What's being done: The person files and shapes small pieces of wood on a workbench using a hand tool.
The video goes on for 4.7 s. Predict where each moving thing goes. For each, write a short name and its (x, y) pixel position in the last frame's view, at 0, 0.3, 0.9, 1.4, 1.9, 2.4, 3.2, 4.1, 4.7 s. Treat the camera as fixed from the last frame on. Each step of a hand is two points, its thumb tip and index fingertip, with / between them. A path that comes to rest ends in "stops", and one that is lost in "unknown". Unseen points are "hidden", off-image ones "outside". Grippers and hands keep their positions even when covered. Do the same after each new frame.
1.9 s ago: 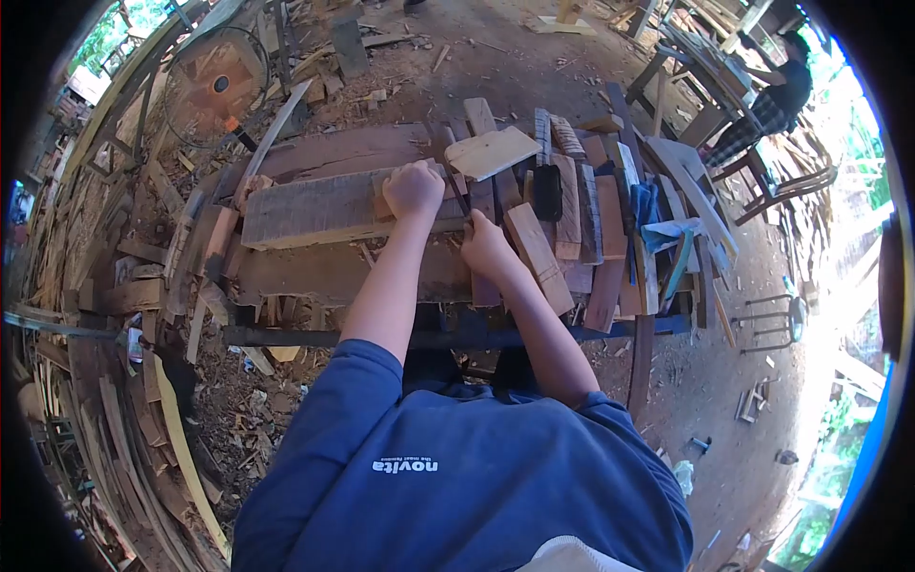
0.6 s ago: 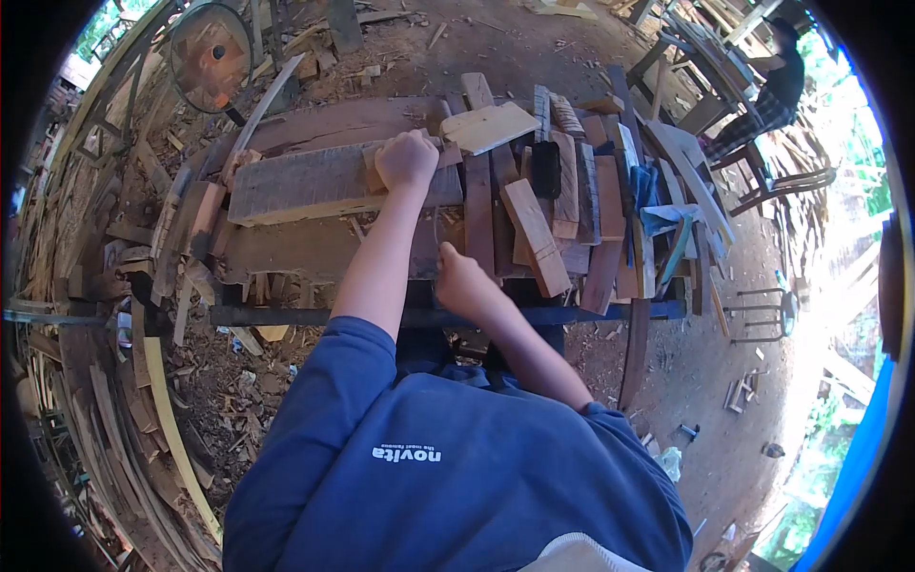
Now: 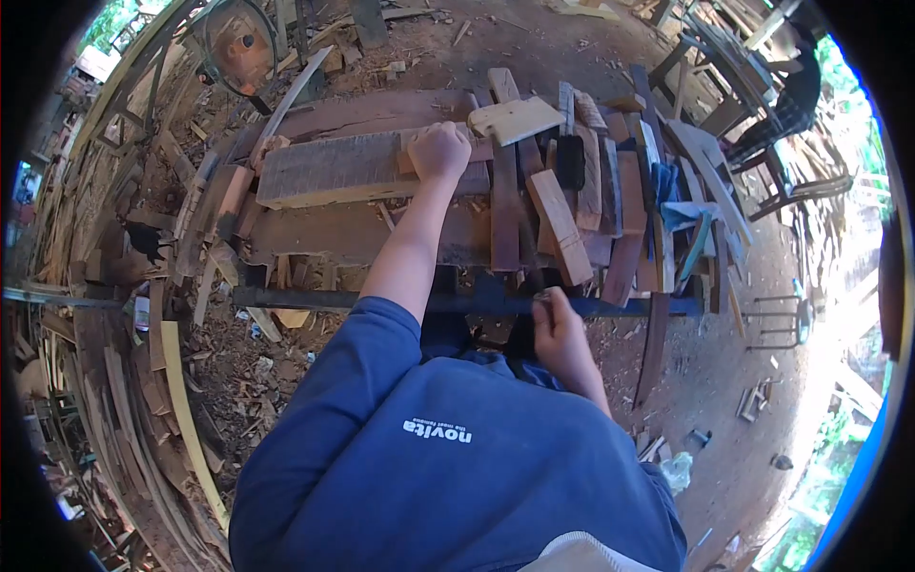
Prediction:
long metal file: (528, 240) (597, 235) (507, 226) (486, 236) (541, 232) (481, 244) (513, 209) (493, 213) (509, 205)
small reddish-brown wood slat: (445, 154) (475, 189) (461, 283) (474, 291) (474, 268) (443, 231) (449, 241) (473, 248) (431, 142)
left hand: (451, 131)/(450, 135) (461, 160)/(458, 172) (501, 257)/(513, 269) (511, 280)/(512, 288) (453, 229)/(467, 248) (411, 214)/(444, 220) (429, 228)/(460, 243) (458, 233)/(472, 243) (441, 130)/(428, 137)
right hand: (537, 306)/(541, 301) (583, 320)/(578, 317) (522, 327)/(522, 316) (533, 331)/(532, 317) (549, 328)/(545, 320) (518, 328)/(519, 319) (506, 301)/(509, 282) (507, 302)/(507, 297) (522, 289)/(524, 285)

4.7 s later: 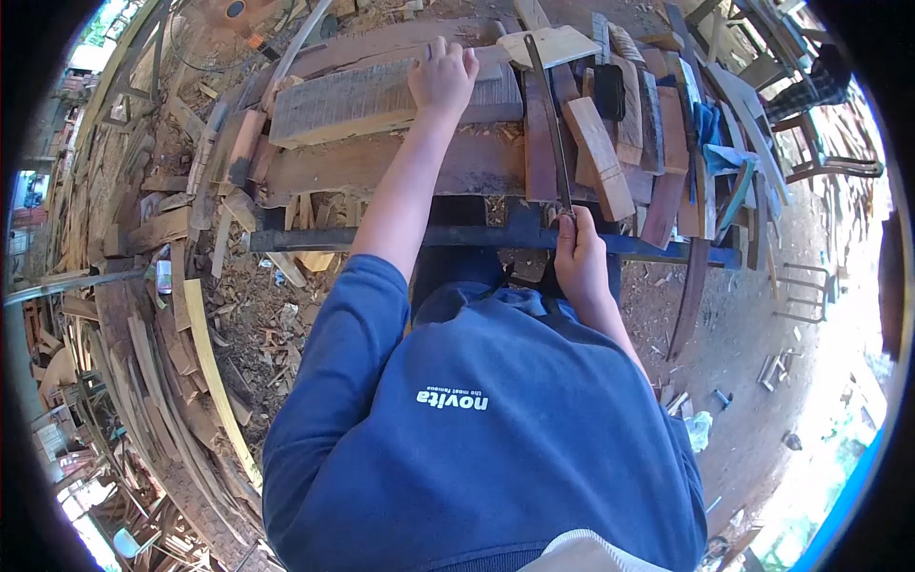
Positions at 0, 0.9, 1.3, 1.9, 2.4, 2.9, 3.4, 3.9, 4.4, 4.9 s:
long metal file: (550, 123) (513, 102) (480, 52) (477, 46) (664, 127) (675, 156) stops
small reddish-brown wood slat: (457, 64) (457, 70) (456, 68) (458, 69) (462, 73) (598, 64) (651, 133) (651, 146) stops
rough yellow-brown wood piece: (629, 110) (629, 110) (629, 110) (629, 110) (629, 110) (629, 110) (629, 110) (629, 110) (635, 104) (635, 90)
left hand: (468, 51)/(453, 59) (460, 53)/(448, 55) (463, 55)/(448, 53) (462, 55)/(446, 53) (468, 53)/(454, 57) (631, 79)/(611, 87) (649, 167)/(639, 134) (635, 168)/(653, 140) (630, 151)/(659, 148) (661, 140)/(670, 138)
right hand: (563, 219)/(564, 216) (540, 165)/(547, 161) (502, 93)/(505, 86) (512, 88)/(511, 81) (652, 167)/(667, 157) (653, 227)/(676, 214) (648, 240)/(666, 225) (646, 239)/(660, 221) (646, 241)/(654, 226) (647, 239)/(653, 224)

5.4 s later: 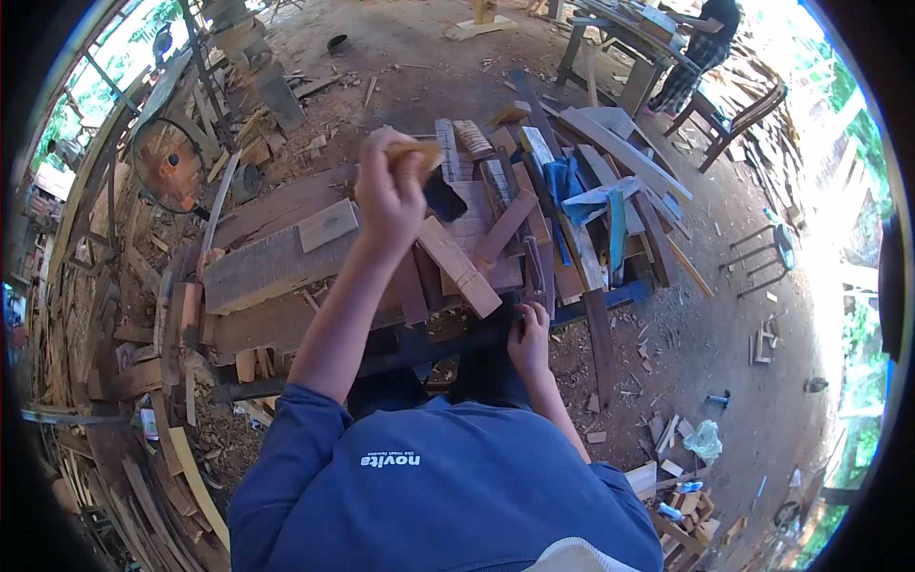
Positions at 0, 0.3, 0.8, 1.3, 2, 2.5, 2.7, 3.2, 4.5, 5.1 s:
small flat grey wood block: (327, 225) (327, 225) (327, 225) (319, 229) (439, 188) (497, 197) stops
rough yellow-brown wood piece: (410, 154) (268, 231) (266, 261) (260, 272) (267, 267) (267, 267) (266, 266) (266, 269) (266, 260) (266, 260)
left hand: (420, 147)/(406, 138) (297, 185)/(296, 180) (298, 237)/(284, 225) (284, 259)/(268, 250) (287, 257)/(273, 251) (288, 258)/(273, 252) (287, 256)/(272, 252) (287, 257)/(272, 252) (267, 225)/(268, 237) (267, 227)/(268, 238)
right hand: (519, 321)/(519, 307) (515, 323)/(515, 308) (493, 305)/(495, 288) (312, 231)/(308, 208) (410, 214)/(434, 184) (478, 209)/(492, 201) (465, 235)/(471, 226) (467, 241)/(470, 231) (451, 235)/(449, 225) (377, 196)/(361, 184)

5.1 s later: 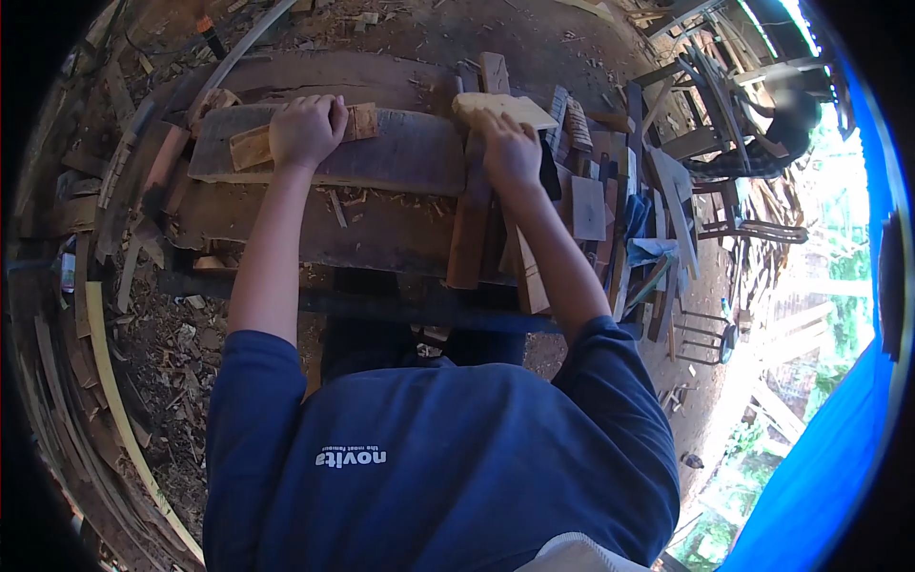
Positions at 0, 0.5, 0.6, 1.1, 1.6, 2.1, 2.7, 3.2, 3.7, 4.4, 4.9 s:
rough yellow-brown wood piece: (303, 136) (307, 135) (306, 135) (308, 135) (311, 135) (311, 135) (308, 133) (334, 144) (344, 142) stops
wide pale wooden board: (503, 113) (673, 181) (676, 207) (645, 229) stops
chisel with dark wooden handle: hidden hidden hidden (626, 245) (626, 245) (626, 245) (626, 245) (632, 249) (634, 300) (666, 346) (498, 264)
left hand: (339, 99)/(329, 112) (340, 99)/(330, 108) (339, 100)/(329, 108) (339, 99)/(326, 111) (340, 98)/(327, 111) (341, 98)/(326, 111) (336, 99)/(326, 111) (380, 116)/(365, 122) (386, 111)/(375, 115) (383, 101)/(370, 105) (380, 103)/(369, 110)
right hand: (491, 136)/(481, 112) (695, 216)/(698, 206) (692, 258)/(692, 246) (647, 266)/(638, 258) (629, 250)/(624, 247) (623, 177)/(630, 176) (614, 194)/(629, 180) (634, 187)/(650, 184) (640, 288)/(643, 285) (737, 371)/(743, 368) (478, 210)/(499, 200)

